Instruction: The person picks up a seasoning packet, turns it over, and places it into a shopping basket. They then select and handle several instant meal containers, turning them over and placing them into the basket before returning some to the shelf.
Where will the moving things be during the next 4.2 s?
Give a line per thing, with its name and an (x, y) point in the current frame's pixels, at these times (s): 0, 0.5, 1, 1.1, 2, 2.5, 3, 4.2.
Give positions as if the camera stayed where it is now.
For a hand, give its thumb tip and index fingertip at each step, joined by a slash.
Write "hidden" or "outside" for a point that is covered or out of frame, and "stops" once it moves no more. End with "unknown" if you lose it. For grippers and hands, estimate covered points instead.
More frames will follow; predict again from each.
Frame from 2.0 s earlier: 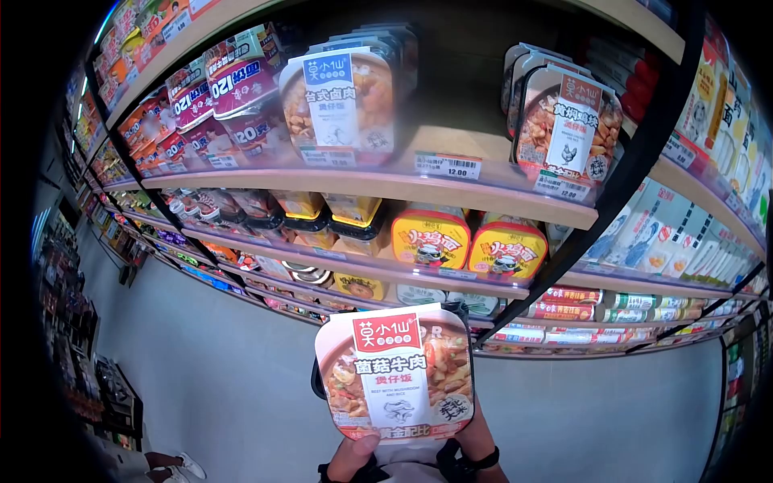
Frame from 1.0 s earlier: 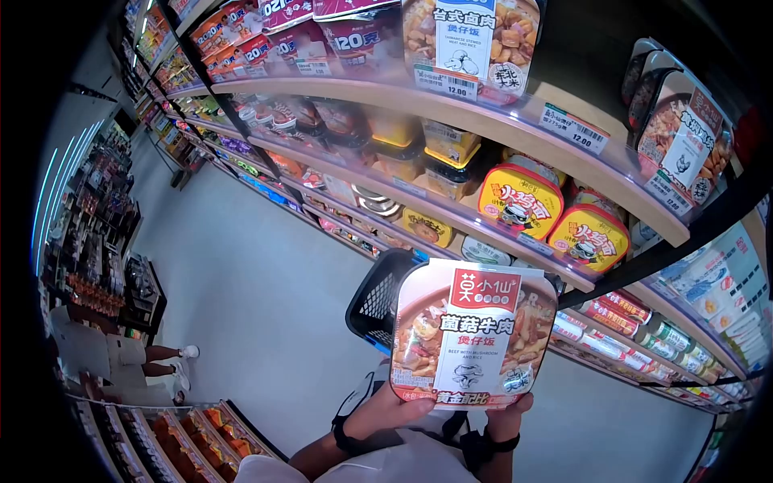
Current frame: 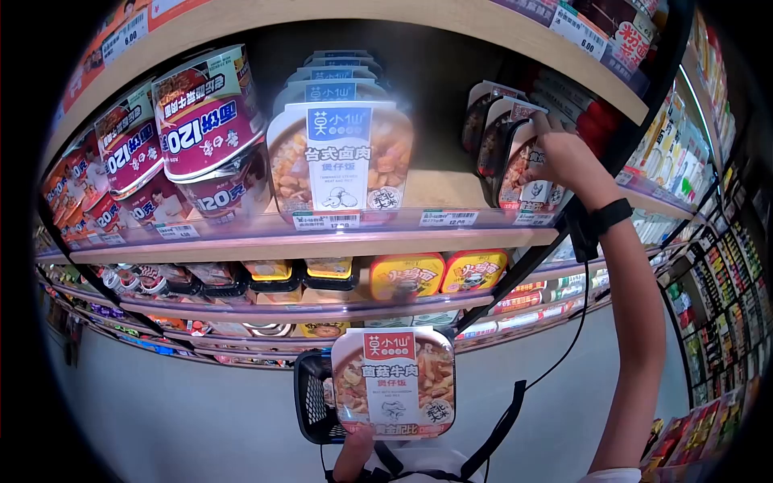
mushroom beef rice box: (394, 382) (404, 383) (431, 378) (437, 381) (430, 381) (426, 380) (407, 354) (590, 158)
braised chicken rice box: (531, 171) (484, 165) (462, 160) stops
braised chicken rice box: (498, 135) (498, 135) (498, 135) (524, 143) (477, 102) (458, 94) stops
braised chicken rice box: (479, 115) (479, 115) (479, 115) (479, 115) (498, 112) (509, 110) (466, 93) (435, 76)
left hand: (364, 430)/(361, 429) (382, 423)/(381, 415) (406, 414)/(403, 399) (411, 412)/(408, 394) unknown
right hand: (531, 168)/(534, 120) (474, 159)/(479, 109) (508, 82)/(503, 67) (522, 102)/(518, 79) (479, 97)/(477, 92) (511, 66)/(510, 57) (487, 97)/(489, 72) (617, 155)/(641, 136)

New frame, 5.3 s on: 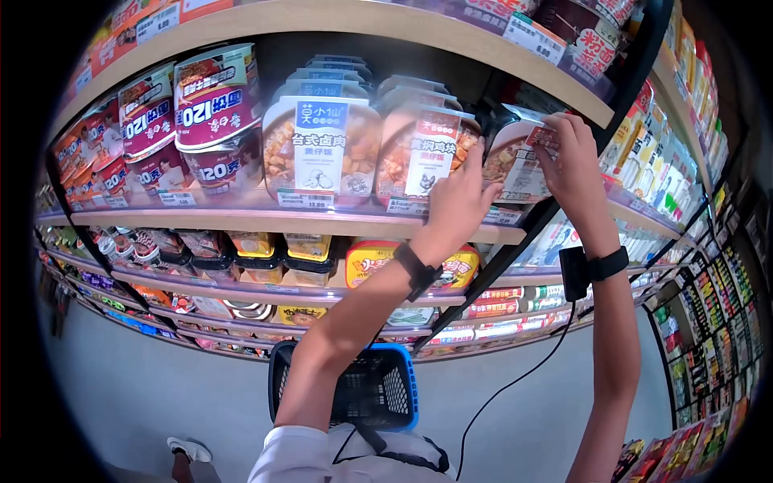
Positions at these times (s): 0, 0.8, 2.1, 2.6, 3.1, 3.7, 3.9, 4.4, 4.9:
mushroom beef rice box: (523, 161) (510, 163) (507, 174) (505, 176) (490, 176) (510, 189) (518, 194) stops
braised chicken rice box: (425, 157) (425, 156) (424, 152) (428, 157) (414, 171) stops
black and blue shopping basket: (350, 386) (350, 386) (350, 386) (350, 386) (350, 386) (350, 386) (350, 386) (350, 386) (323, 395)
left hand: (499, 186)/(480, 151) (484, 157)/(483, 113) (477, 167)/(474, 119) (449, 139)/(458, 103) (397, 126)/(375, 108) (392, 238)/(381, 197) (372, 391)/(348, 371) (347, 453)/(336, 457) (317, 426)/(311, 429)
right hand: (544, 148)/(548, 123) (519, 168)/(538, 119) (498, 150)/(510, 131) (475, 132)/(479, 103) (444, 135)/(445, 107) (428, 176)/(433, 140) (404, 337)/(395, 325) (407, 428)/(405, 421) (338, 397)/(347, 398)

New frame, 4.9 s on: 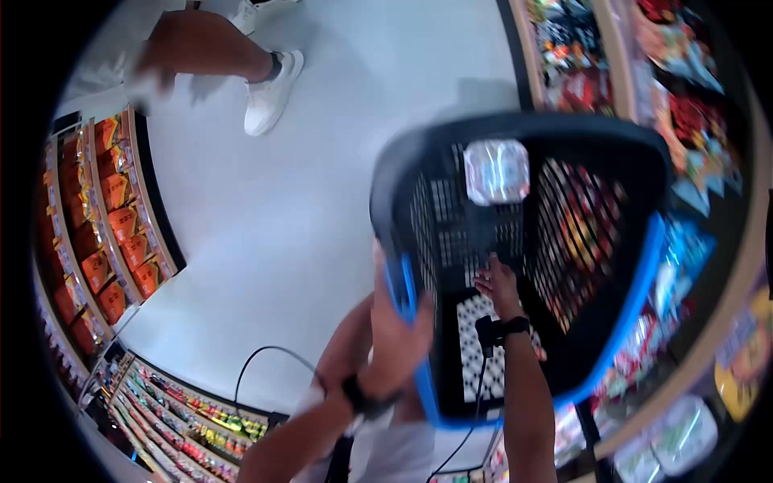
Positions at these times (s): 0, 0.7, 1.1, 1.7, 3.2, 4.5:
mushroom beef rice box: (496, 171) (494, 260) (544, 382) outside hidden hidden
black and blue shopping basket: (519, 266) (534, 310) (499, 351) (541, 417) stops
left hand: (429, 291)/(408, 261) (429, 309)/(408, 272) (409, 388)/(389, 364) unknown
right hand: (494, 254)/(486, 261) (516, 271)/(503, 283) (552, 404)/(541, 396) outside unknown

